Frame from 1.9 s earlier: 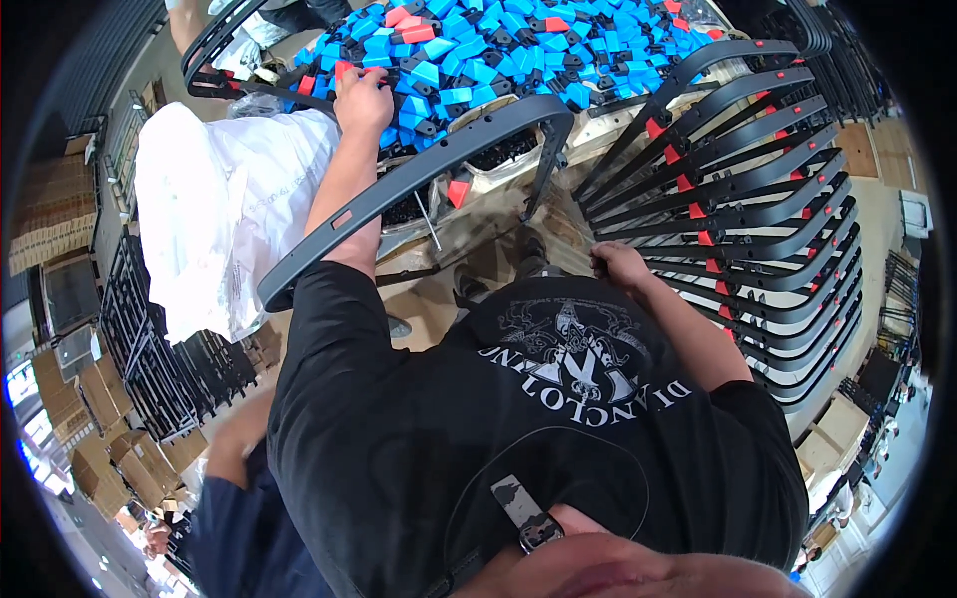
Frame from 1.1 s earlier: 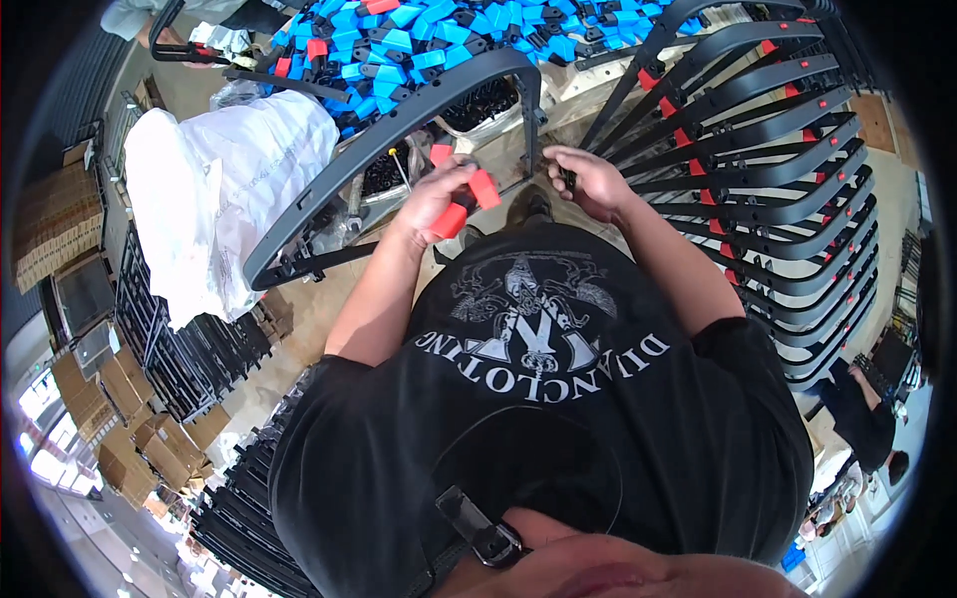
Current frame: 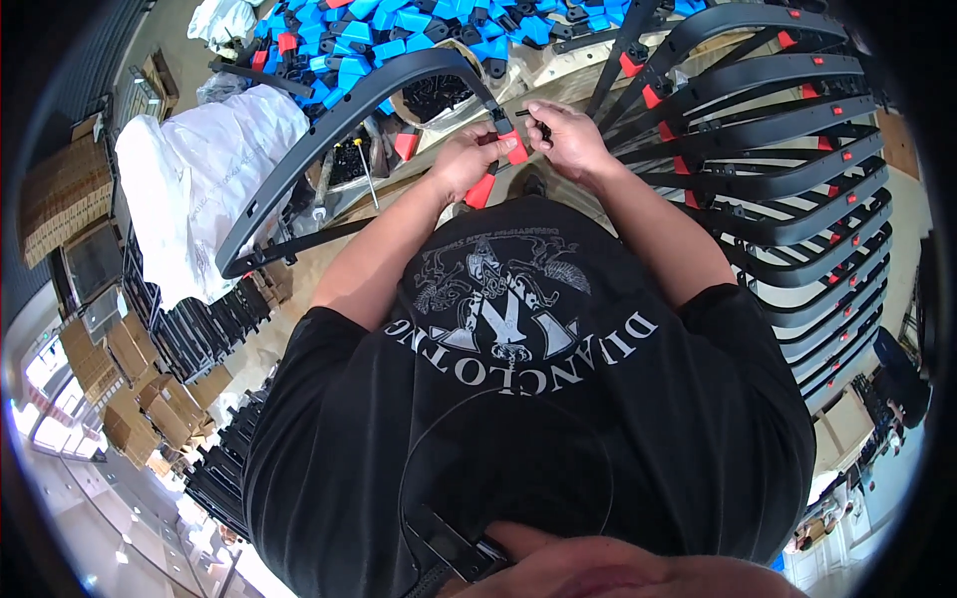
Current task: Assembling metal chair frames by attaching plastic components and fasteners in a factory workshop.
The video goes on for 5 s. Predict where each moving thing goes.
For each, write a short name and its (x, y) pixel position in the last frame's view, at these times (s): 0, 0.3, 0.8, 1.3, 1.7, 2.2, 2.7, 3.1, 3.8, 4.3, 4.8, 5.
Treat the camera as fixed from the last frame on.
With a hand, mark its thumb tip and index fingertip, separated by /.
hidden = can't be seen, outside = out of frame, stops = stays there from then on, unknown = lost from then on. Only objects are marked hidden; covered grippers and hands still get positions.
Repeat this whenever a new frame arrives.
red and black plastic bracket: (513, 145) (514, 137) (511, 134) (508, 133) (506, 130) (504, 127) (502, 123) (499, 121) (501, 119) hidden hidden hidden
red and black plastic bracket: (480, 190) (487, 183) (485, 181) (476, 187) (474, 185) (471, 183) (468, 181) (474, 176) (473, 176) (468, 183) (465, 181) (454, 182)
handful of small black fasteners: (541, 132) (534, 118) (528, 113) (527, 129) (526, 143) hidden hidden hidden hidden hidden hidden hidden
left hand: (513, 144)/(511, 137) (521, 134)/(515, 134) (516, 136)/(506, 136) (508, 139)/(498, 130) (516, 158)/(518, 136) (514, 167)/(510, 152) (482, 115)/(486, 128) (479, 108)/(492, 127) (483, 110)/(490, 125) (484, 120)/(483, 116) (480, 122)/(477, 112) (466, 116)/(471, 120)
right hand: (534, 108)/(527, 109) (521, 97)/(513, 99) (507, 97)/(508, 104) (513, 101)/(513, 112) (533, 89)/(495, 123) (505, 110)/(477, 131) (507, 117)/(514, 107) (502, 113)/(509, 108) (505, 113)/(509, 109) (500, 114)/(508, 112) (501, 114)/(507, 113) (493, 119)/(497, 120)

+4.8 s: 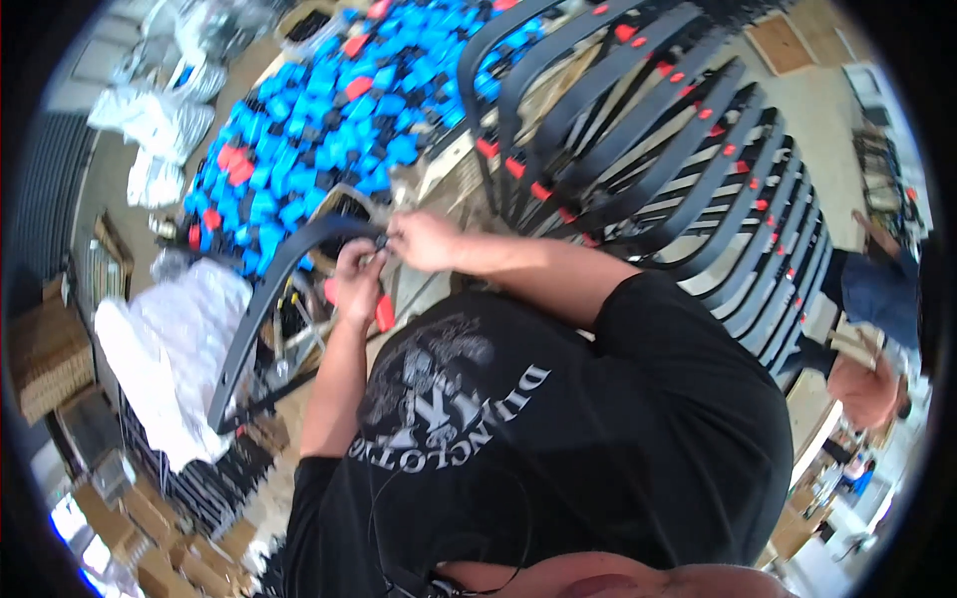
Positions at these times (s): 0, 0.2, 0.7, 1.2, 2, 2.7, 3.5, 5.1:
red and black plastic bracket: (384, 309) (379, 312) (378, 304) (371, 318) (338, 387) (329, 375) (302, 407) (286, 410)
left hand: (379, 254)/(374, 247) (368, 252)/(374, 254) (366, 248)/(370, 255) (347, 268)/(357, 276) (341, 396)/(331, 380) (311, 391)/(307, 392) (277, 420)/(281, 416) (286, 413)/(275, 401)
right hand: (392, 242)/(397, 238) (388, 248)/(393, 247) (384, 243)/(386, 238) (368, 318)/(382, 317) (332, 364)/(325, 377) (315, 362)/(320, 371) (303, 423)/(306, 398) (292, 414)/(294, 409)

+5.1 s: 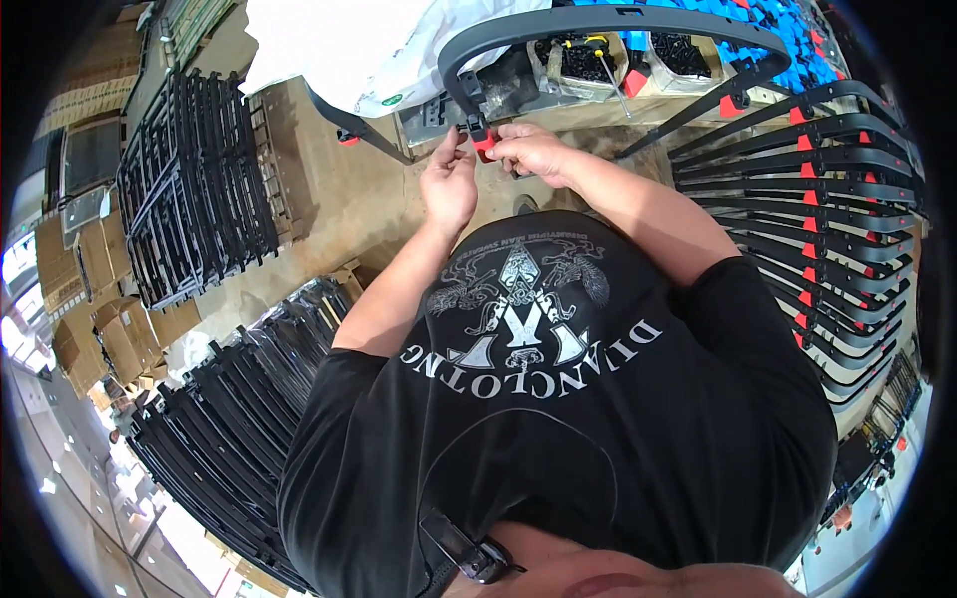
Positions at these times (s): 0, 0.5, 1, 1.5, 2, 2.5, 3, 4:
left hand: (469, 151)/(454, 131) (482, 160)/(466, 137) (521, 175)/(515, 151) (505, 159)/(496, 152) (471, 129)/(463, 141) (475, 129)/(464, 141) (475, 128)/(467, 141) (470, 184)/(464, 192)
right hand: (488, 154)/(485, 152) (494, 151)/(485, 148) (522, 98)/(498, 131) (512, 145)/(504, 149) (487, 127)/(485, 123) (489, 104)/(492, 124) (487, 109)/(482, 125) (622, 265)/(623, 264)

